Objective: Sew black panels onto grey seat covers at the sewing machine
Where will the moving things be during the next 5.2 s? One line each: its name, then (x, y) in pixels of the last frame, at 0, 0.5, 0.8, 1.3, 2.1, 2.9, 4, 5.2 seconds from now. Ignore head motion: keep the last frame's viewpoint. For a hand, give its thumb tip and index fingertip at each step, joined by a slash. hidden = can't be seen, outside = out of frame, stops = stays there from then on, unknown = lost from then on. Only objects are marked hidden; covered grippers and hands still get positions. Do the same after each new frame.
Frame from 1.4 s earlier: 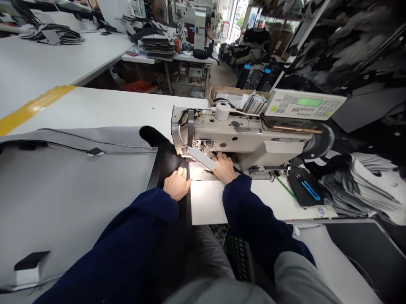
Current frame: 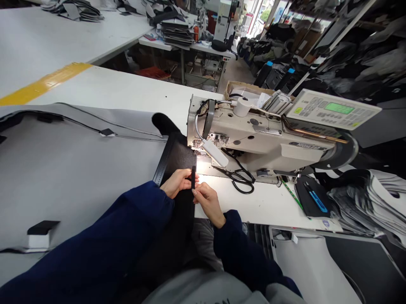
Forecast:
grey seat cover: (79, 169) (79, 169) (79, 169) (79, 169) (79, 169) (79, 169) (95, 140) (114, 119)
black fabric panel: (179, 167) (180, 166) (182, 176) (186, 177) (186, 180) (181, 170) (181, 154) (180, 151)
small black strip: (193, 177) (194, 174) (182, 148) hidden hidden hidden hidden hidden
left hand: (194, 172)/(198, 176) (198, 172)/(198, 177) (183, 156)/(182, 164) (190, 156)/(189, 159) (193, 153)/(192, 147) (187, 188)/(188, 184) (187, 178)/(189, 175) (185, 177)/(191, 176)
right hand: (194, 190)/(194, 200) (195, 185)/(194, 193) (198, 215)/(187, 197) (181, 209)/(178, 206) (192, 222)/(188, 214) (181, 218)/(181, 216) unknown

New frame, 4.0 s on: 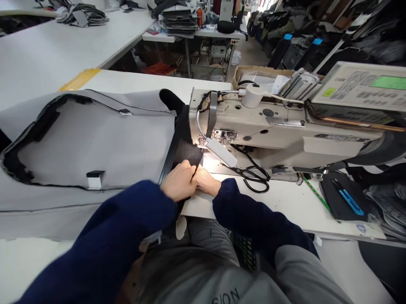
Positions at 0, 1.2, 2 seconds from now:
grey seat cover: (101, 145) (119, 122) (129, 108)
black fabric panel: (188, 154) (186, 150) (183, 136)
left hand: (194, 178)/(197, 175) (193, 177)/(199, 175) (198, 163)/(201, 163)

